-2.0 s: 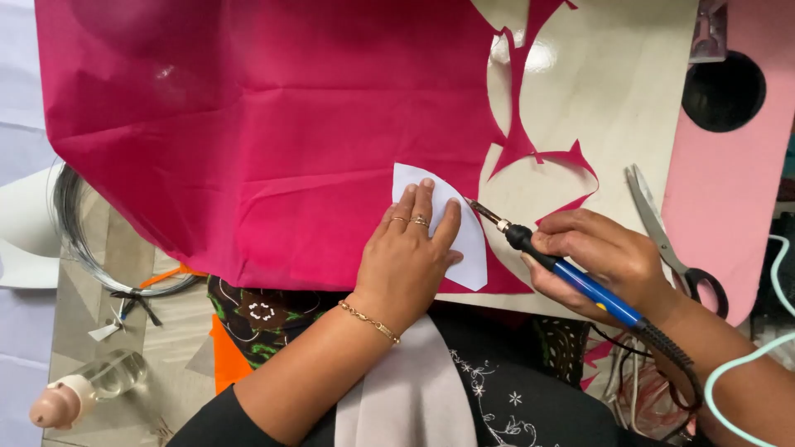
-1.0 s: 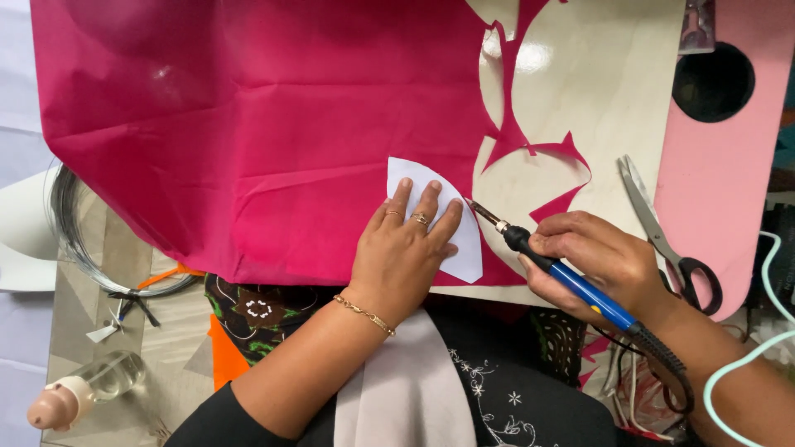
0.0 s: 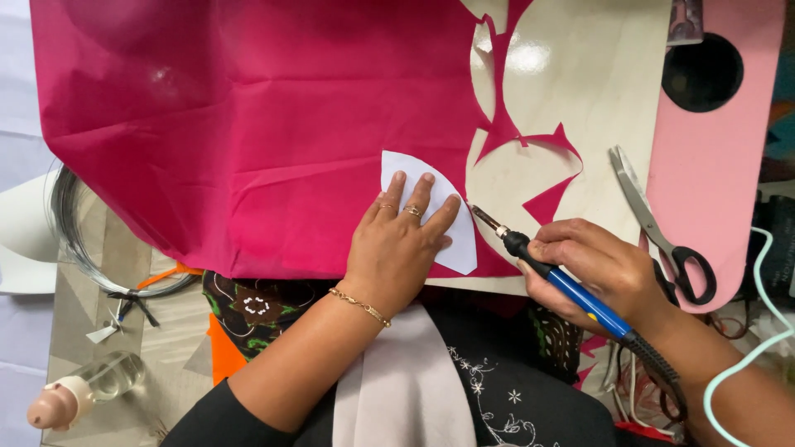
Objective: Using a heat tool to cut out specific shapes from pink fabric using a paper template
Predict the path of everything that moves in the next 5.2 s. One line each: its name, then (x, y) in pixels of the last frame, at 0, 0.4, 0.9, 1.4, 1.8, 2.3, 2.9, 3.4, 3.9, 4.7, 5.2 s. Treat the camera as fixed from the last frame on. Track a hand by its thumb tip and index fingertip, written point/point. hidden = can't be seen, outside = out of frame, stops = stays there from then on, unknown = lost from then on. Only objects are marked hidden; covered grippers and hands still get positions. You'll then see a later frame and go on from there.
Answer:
blue soldering iron: (563, 281) (562, 287) (563, 294) (561, 300) (562, 306) (560, 332) (538, 336) (527, 330) (518, 332) (516, 337) (516, 341)
left hand: (446, 239)/(453, 199) (459, 260)/(453, 199) (458, 258)/(452, 199) (458, 258)/(452, 199) (459, 258)/(452, 199) (457, 256)/(461, 213) (460, 253)/(459, 213) (461, 253)/(461, 212) (460, 254)/(458, 214) (456, 254)/(458, 217) (461, 261)/(459, 214)
right hand: (520, 262)/(536, 255) (520, 267)/(537, 263) (520, 273)/(536, 267) (522, 277)/(537, 271) (523, 284)/(537, 278) (524, 299)/(546, 300) (507, 302)/(527, 299) (500, 293)/(515, 293) (493, 297)/(510, 296) (492, 304)/(506, 303) (492, 307)/(507, 311)

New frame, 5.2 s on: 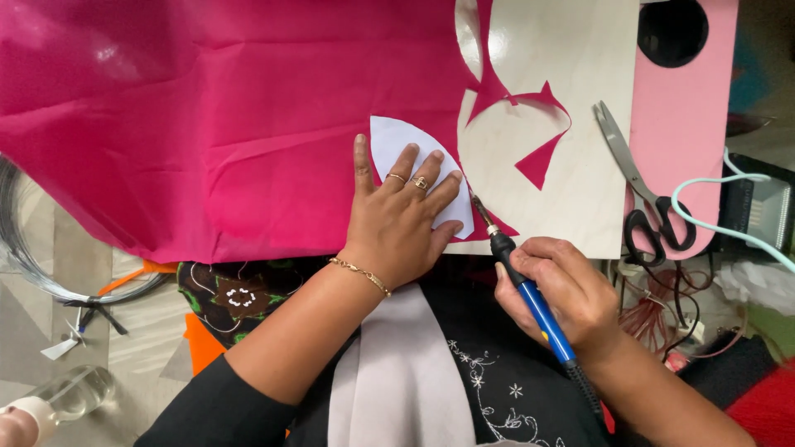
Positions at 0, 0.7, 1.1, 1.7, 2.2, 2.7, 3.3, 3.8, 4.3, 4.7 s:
blue soldering iron: (529, 293) (529, 303) (532, 311) (534, 321) (534, 332) (533, 339) (535, 347) (535, 353) (538, 359) (587, 365)
right hand: (502, 263)/(518, 264) (502, 273)/(517, 275) (504, 281)/(520, 281) (504, 292)/(520, 292) (504, 302)/(521, 301) (503, 311)/(520, 307) (506, 321)/(524, 317) (507, 326)/(524, 323) (508, 333)/(525, 329) (574, 322)/(567, 330)

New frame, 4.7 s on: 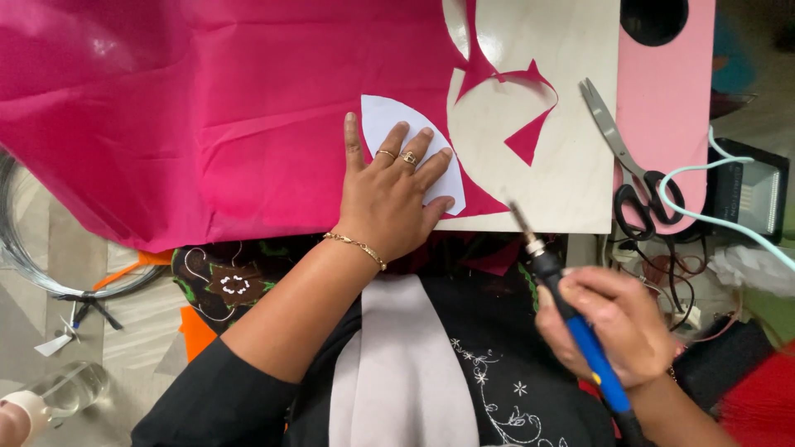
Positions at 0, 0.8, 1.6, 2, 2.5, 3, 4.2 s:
blue soldering iron: (578, 325) (536, 170) (461, 70) (465, 55) (480, 73) (572, 228) (392, 199)
triangular pink fabric scrap: (483, 202) (484, 192) (477, 148) stops
left hand: (452, 202)/(447, 153) (447, 202)/(441, 155) (447, 203)/(443, 155) (445, 198)/(442, 154) (447, 202)/(434, 152) (394, 143)/(388, 141) (384, 154)/(382, 143)
right hand: (564, 284)/(557, 293) (485, 182)/(523, 147) (419, 93)/(443, 42) (423, 80)/(446, 27) (458, 47)/(452, 48) (528, 206)/(555, 184) (369, 169)/(380, 173)

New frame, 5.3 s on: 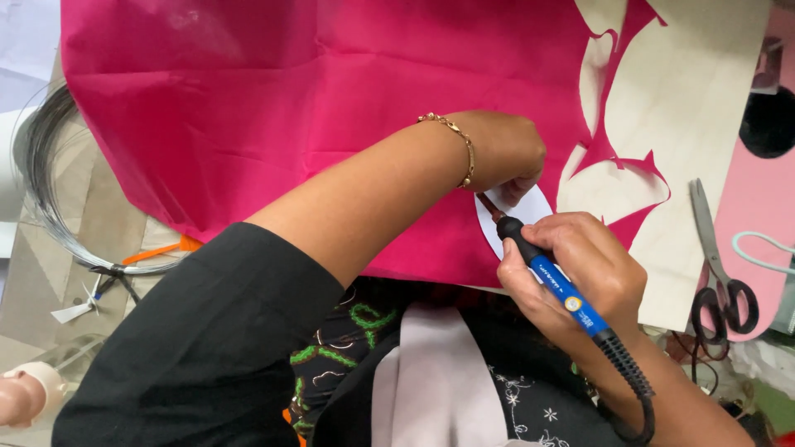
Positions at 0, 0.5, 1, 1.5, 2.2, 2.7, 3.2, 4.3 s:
blue soldering iron: (544, 271) (545, 278) (539, 276) (546, 282) (555, 287) (562, 296) (571, 299) (592, 305)
left hand: (481, 191)/(496, 201) (492, 215)/(486, 197) (486, 197)/(490, 198) (496, 195)/(492, 186) (472, 186)/(494, 206) (465, 177)/(477, 200) (470, 184)/(482, 209) (474, 193)/(488, 207)
right hand: (511, 238)/(531, 242) (511, 246)/(530, 250) (509, 243)/(528, 249) (512, 250)/(530, 257) (518, 259)/(536, 261) (523, 267)/(540, 267) (532, 271)/(547, 274) (545, 284)/(563, 287)

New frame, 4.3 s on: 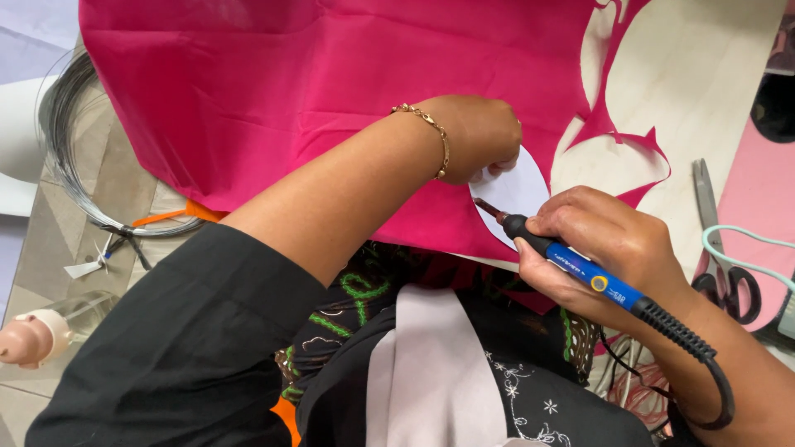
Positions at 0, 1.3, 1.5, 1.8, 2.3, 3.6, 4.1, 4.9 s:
blue soldering iron: (563, 257) (569, 269) (568, 268) (569, 260) (572, 255) (583, 264) (588, 272) (598, 282)
left hand: (466, 161)/(480, 176) (461, 168)/(481, 174) (464, 167)/(480, 175) (467, 166)/(476, 175) (463, 166)/(478, 174) (473, 190)/(483, 178) stops
right hand: (519, 237)/(536, 238) (526, 241)/(540, 243) (525, 239)/(539, 241) (522, 241)/(538, 237) (525, 243)/(539, 236) (535, 254)/(549, 248) (538, 259)/(553, 250) (549, 265)/(562, 260)

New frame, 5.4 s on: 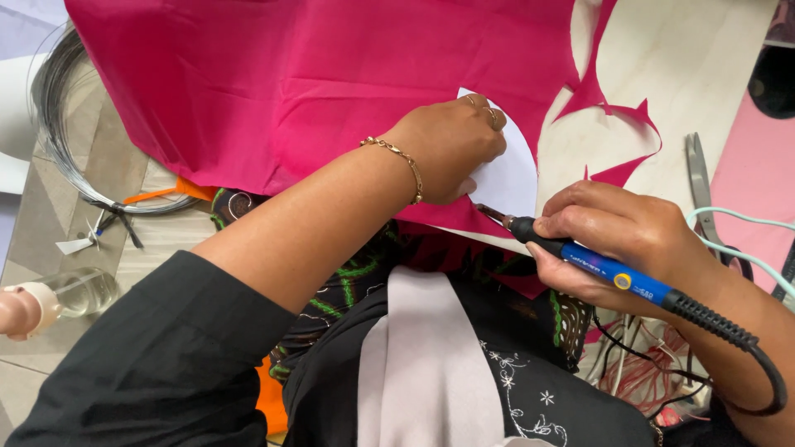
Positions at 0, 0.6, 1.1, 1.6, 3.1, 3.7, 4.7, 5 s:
blue soldering iron: (580, 257) (583, 260) (587, 260) (587, 265) (596, 265) (635, 286) (605, 288) (603, 281)
left hand: (469, 186)/(479, 159) (470, 189)/(483, 160) (469, 184)/(499, 153) (467, 191)/(496, 156) (473, 194)/(514, 146) (475, 191)/(509, 156) (472, 173)/(503, 189) (468, 169)/(502, 188)
right hand: (529, 245)/(545, 234) (533, 252)/(545, 238) (537, 252)/(549, 238) (535, 254)/(549, 240) (544, 257)/(558, 243) (571, 272)/(591, 257) (552, 266)/(571, 257) (550, 263)/(567, 251)

